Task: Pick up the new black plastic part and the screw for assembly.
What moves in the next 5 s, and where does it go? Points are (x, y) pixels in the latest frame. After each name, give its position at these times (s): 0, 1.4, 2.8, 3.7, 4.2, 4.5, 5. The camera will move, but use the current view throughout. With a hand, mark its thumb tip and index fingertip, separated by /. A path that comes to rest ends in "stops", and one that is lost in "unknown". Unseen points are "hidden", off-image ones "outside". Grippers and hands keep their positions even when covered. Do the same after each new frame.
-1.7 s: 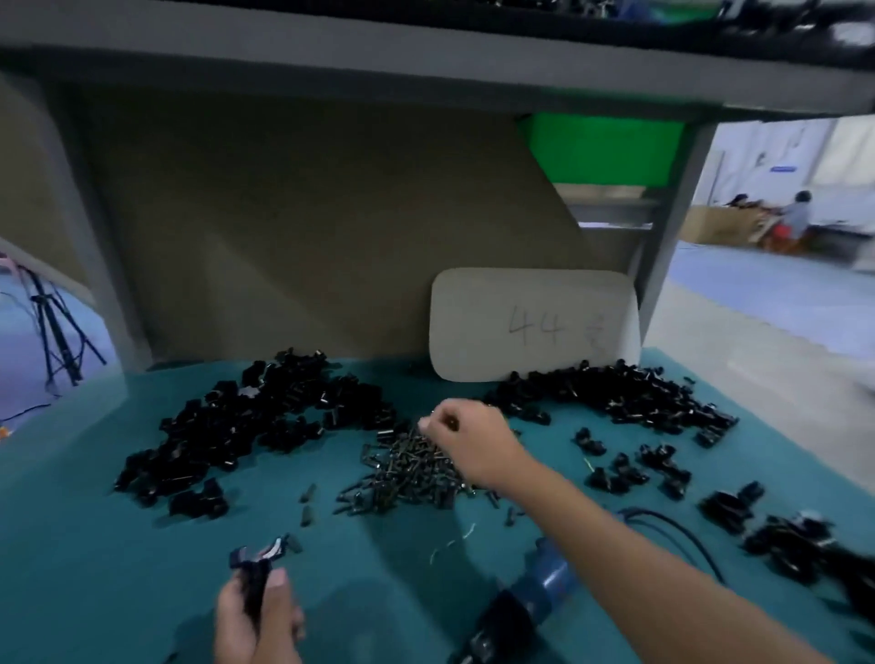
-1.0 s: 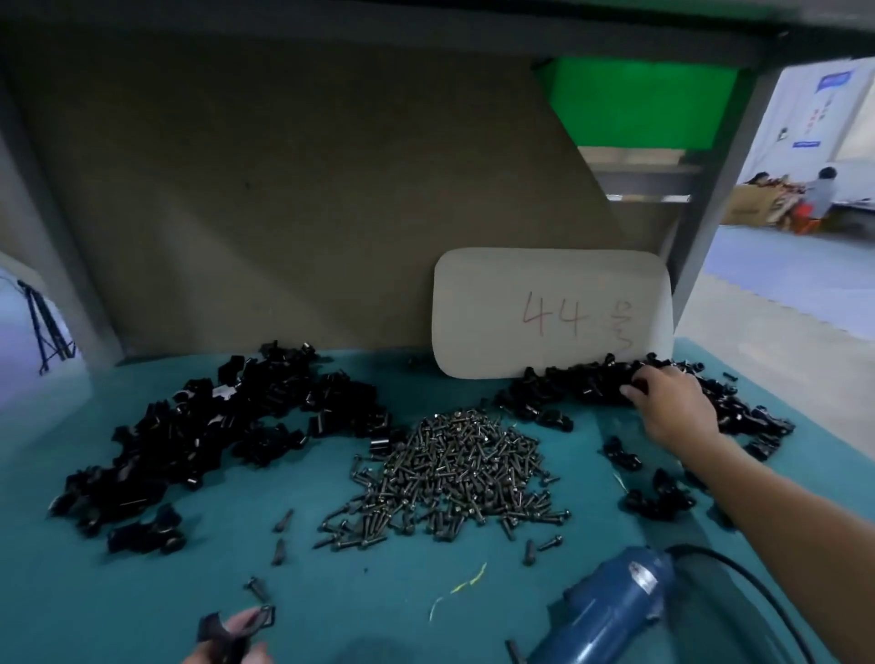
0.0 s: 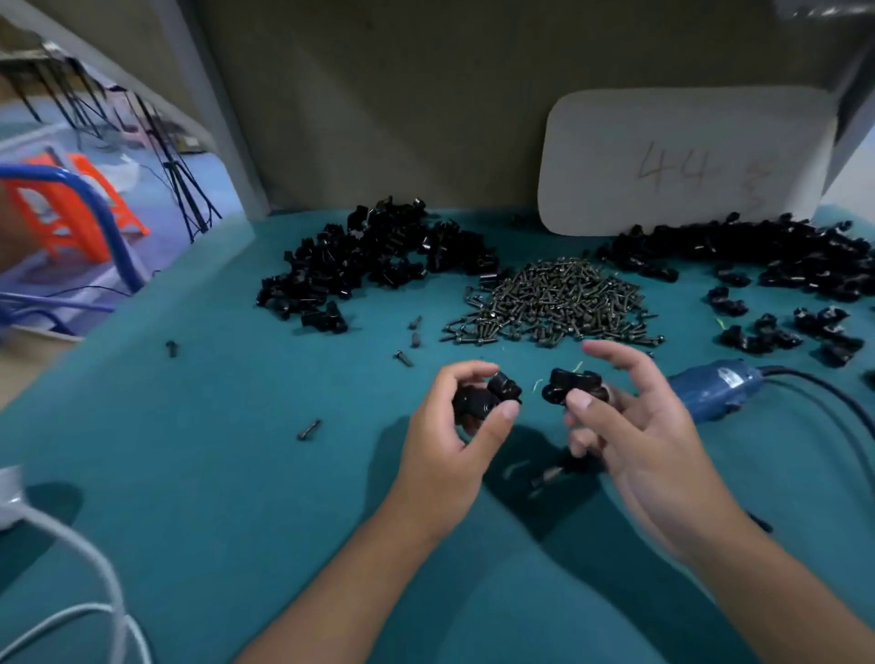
black plastic clamp body: (485, 397) (507, 416) (494, 408) (503, 420) (503, 414) (499, 413) (506, 419)
small black plastic hinge piece: (571, 386) (561, 402) (563, 389) (547, 421) (562, 392) (543, 402) (540, 405)
left hand: (512, 404)/(502, 373) (531, 425)/(531, 385) (511, 407)/(514, 374) (523, 417)/(530, 387) (525, 415)/(525, 376) (521, 415)/(521, 377) (527, 413)/(533, 381)
right hand: (581, 399)/(574, 355) (549, 417)/(540, 375) (576, 401)/(568, 356) (544, 438)/(539, 393) (562, 422)/(561, 405) (550, 422)/(550, 394) (541, 430)/(552, 398)

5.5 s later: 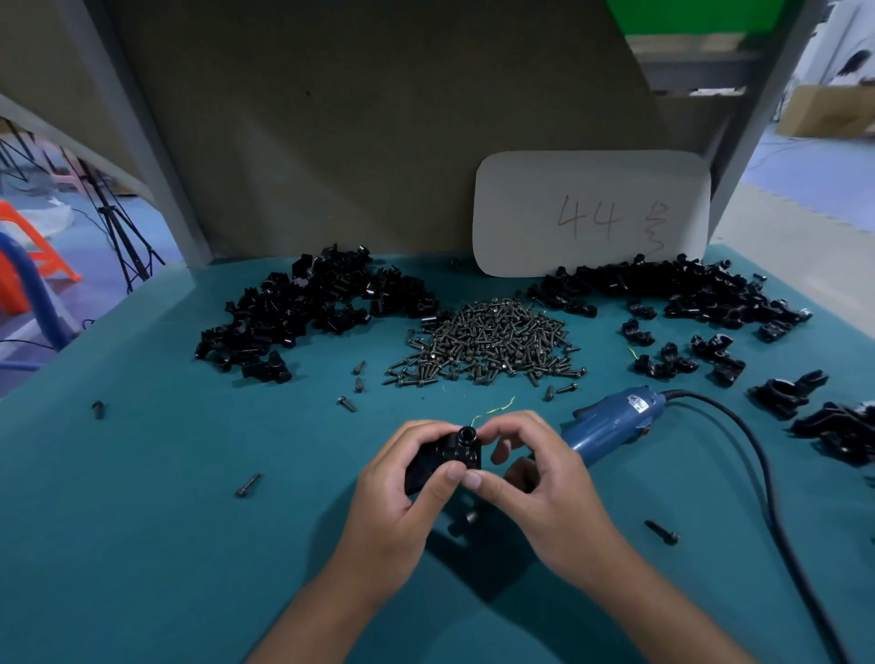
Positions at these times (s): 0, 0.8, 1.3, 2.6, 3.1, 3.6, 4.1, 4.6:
black plastic clamp body: (433, 461) (432, 459) (398, 435) (403, 437) (417, 445) (424, 450) (429, 453) (429, 455)
small black plastic hinge piece: (465, 446) (460, 443) (418, 414) (424, 416) (441, 426) (453, 432) stops
dark metal screw: hidden hidden hidden (486, 400) (463, 424) (469, 433) (468, 440) (471, 442)
left hand: (458, 452)/(461, 428) (452, 455)/(458, 434) (416, 424)/(418, 406) (420, 425)/(421, 408) (437, 435)/(438, 415) (450, 448)/(446, 418) (454, 447)/(452, 423) (456, 448)/(452, 424)
right hand: (467, 470)/(477, 439) (467, 467)/(473, 428) (515, 349)/(520, 345) (504, 398)/(495, 383) (480, 425)/(471, 410) (471, 432)/(467, 428) (473, 434)/(470, 442) (473, 441)/(476, 445)

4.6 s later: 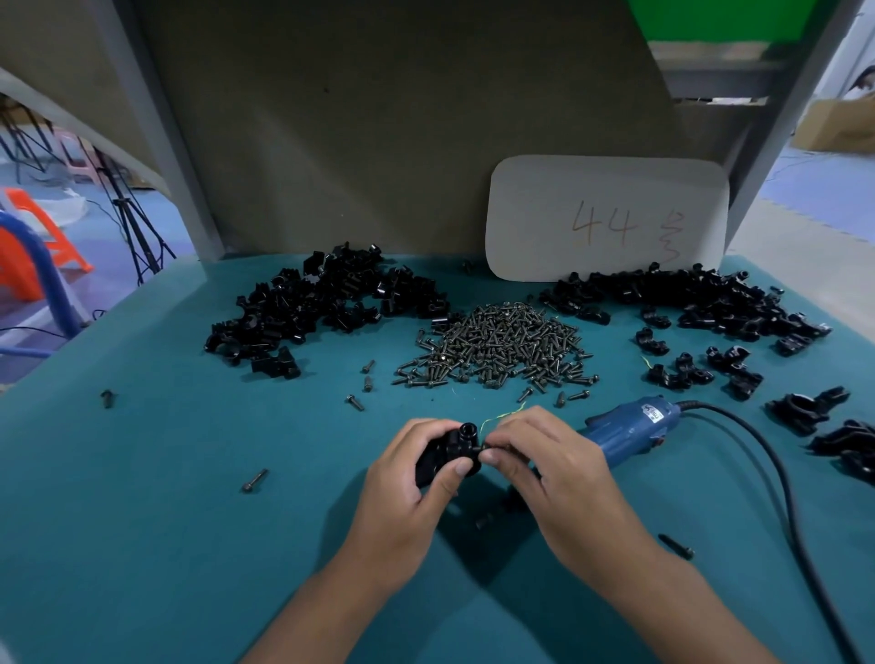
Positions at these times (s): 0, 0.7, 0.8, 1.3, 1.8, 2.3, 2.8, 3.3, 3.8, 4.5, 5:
black plastic clamp body: (440, 457) (444, 461) (446, 462) (454, 468) (451, 466) (452, 468) (452, 469) (423, 446) (437, 436) (446, 463) (449, 465)
small black plastic hinge piece: (468, 442) (473, 446) (475, 447) (482, 452) (478, 451) (480, 451) (480, 452) (444, 428) (449, 423) (473, 445) (476, 448)
dark metal screw: (483, 446) (487, 451) (486, 453) (493, 451) (490, 455) (492, 457) (492, 457) (515, 432) (477, 430) (484, 418) (484, 418)
left hand: (468, 452)/(464, 428) (474, 457)/(471, 434) (474, 458)/(472, 435) (481, 466)/(476, 442) (480, 464)/(477, 438) (480, 464)/(476, 443) (477, 466)/(476, 445) (445, 439)/(442, 427) (439, 438)/(451, 424) (472, 463)/(472, 441) (477, 468)/(473, 442)
right hand: (485, 445)/(488, 450) (488, 451)/(492, 452) (490, 446)/(494, 455) (494, 444)/(506, 480) (492, 448)/(502, 473) (490, 453)/(509, 485) (493, 452)/(511, 483) (514, 439)/(521, 435) (500, 446)/(500, 425) (489, 442)/(508, 435) (482, 453)/(512, 438)

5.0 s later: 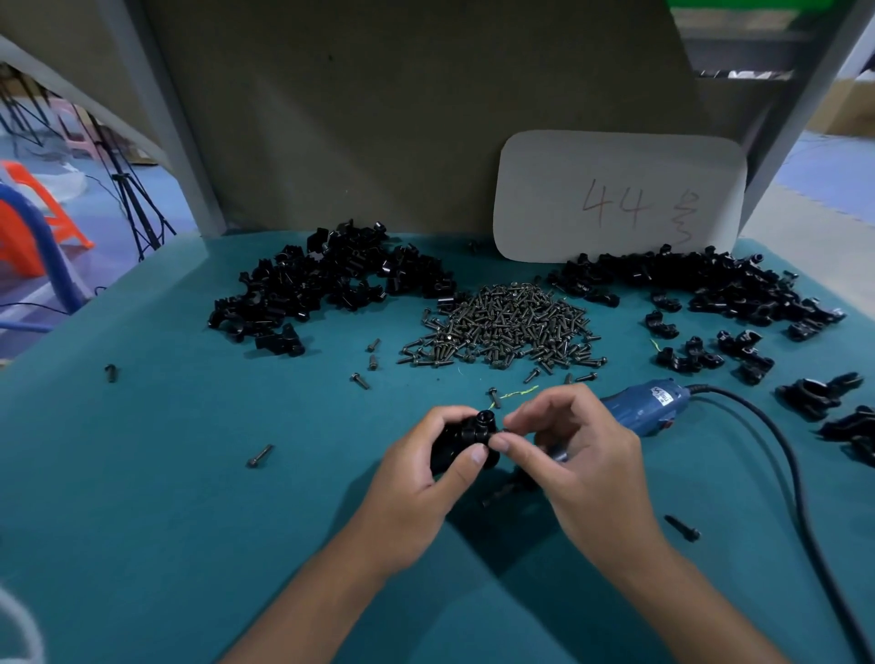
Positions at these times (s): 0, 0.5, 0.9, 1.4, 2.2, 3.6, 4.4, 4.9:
left hand: (485, 447)/(481, 421) (489, 447)/(485, 423) (477, 440)/(478, 420) (479, 437)/(478, 415) (492, 453)/(485, 424) (484, 446)/(478, 426) (502, 465)/(480, 432) (487, 444)/(482, 429)
right hand: (492, 431)/(522, 416) (499, 433)/(519, 432) (500, 435)/(498, 425) (490, 442)/(494, 432) (500, 427)/(502, 456) (499, 429)/(502, 439) stops

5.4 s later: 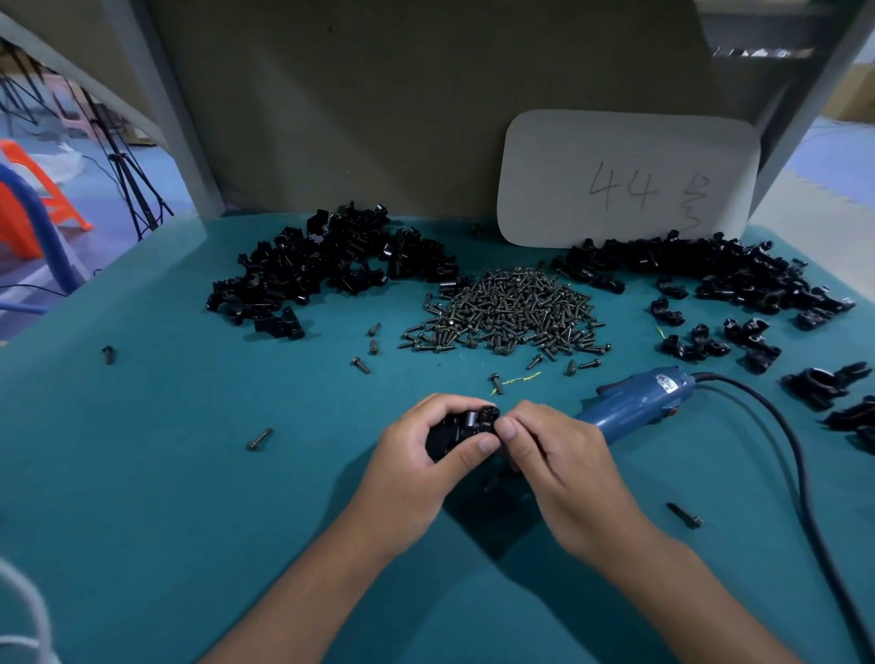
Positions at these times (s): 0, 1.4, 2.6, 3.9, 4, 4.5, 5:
black plastic clamp body: (454, 434) (451, 423) (460, 429) (423, 397) (421, 398) (420, 402) (438, 417)
small black plastic hinge piece: (485, 419) (486, 404) (489, 415) (451, 387) (451, 387) (451, 387) (468, 399)
dark metal screw: (498, 422) (502, 413) (503, 423) (526, 374) stops
left hand: (497, 432)/(492, 407) (483, 421)/(484, 393) (489, 435)/(483, 404) (456, 410)/(452, 384) (456, 408)/(451, 383) (458, 407)/(449, 384) (469, 420)/(464, 394)
right hand: (500, 415)/(511, 452) (506, 416)/(505, 409) (508, 413)/(512, 441) (533, 312)/(536, 303) (535, 312)/(535, 305) (518, 334)/(508, 327) (497, 408)/(497, 392)

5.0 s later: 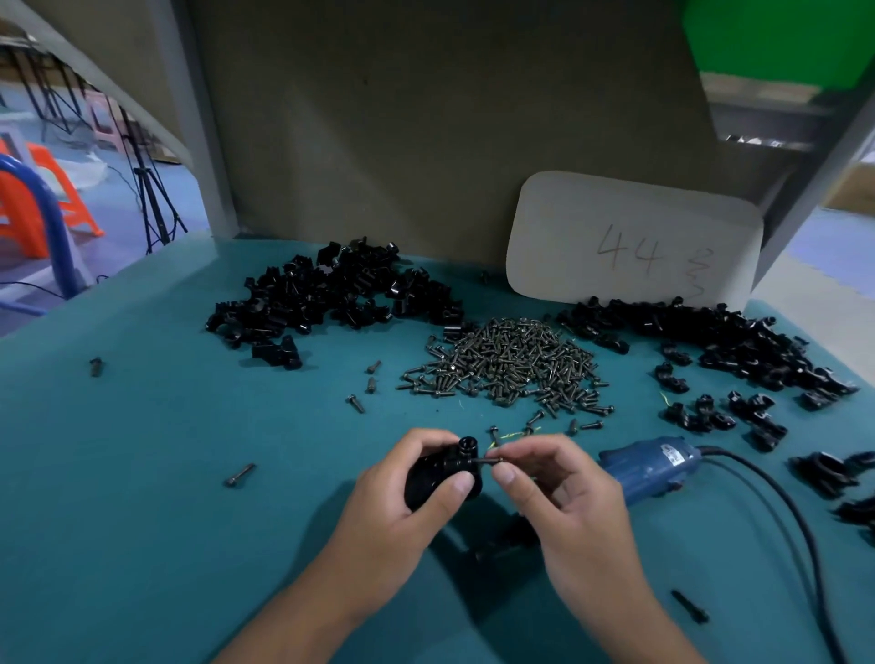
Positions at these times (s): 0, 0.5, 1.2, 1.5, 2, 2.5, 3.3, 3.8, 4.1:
black plastic clamp body: (437, 476) (441, 480) (451, 492) (458, 497) (451, 485) (444, 484) (388, 482) (354, 471) hidden
small black plastic hinge piece: (468, 455) (472, 459) (480, 472) (485, 480) (480, 467) (476, 465) (514, 447) (509, 450) (507, 452)
black plastic clamp body: (276, 353) (276, 353) (276, 353) (276, 353) (276, 353) (276, 353) (276, 353) (279, 354) (415, 412)
dark metal screw: (485, 460) (485, 468) (491, 481) (492, 480) (493, 477) (511, 467) (546, 465) (542, 473) (542, 475)
left hand: (468, 479)/(464, 449) (470, 482)/(470, 450) (483, 493)/(479, 466) (487, 501)/(482, 481) (483, 490)/(479, 466) (481, 487)/(476, 473) (382, 436)/(380, 437) (270, 352)/(269, 341) (388, 405)/(403, 415)
right hand: (499, 469)/(500, 451) (495, 476)/(498, 461) (494, 467)/(509, 498) (501, 463)/(511, 509) (503, 464)/(496, 482) (505, 480)/(490, 484) (511, 462)/(521, 472) (516, 475)/(520, 478) (516, 477)/(521, 482)

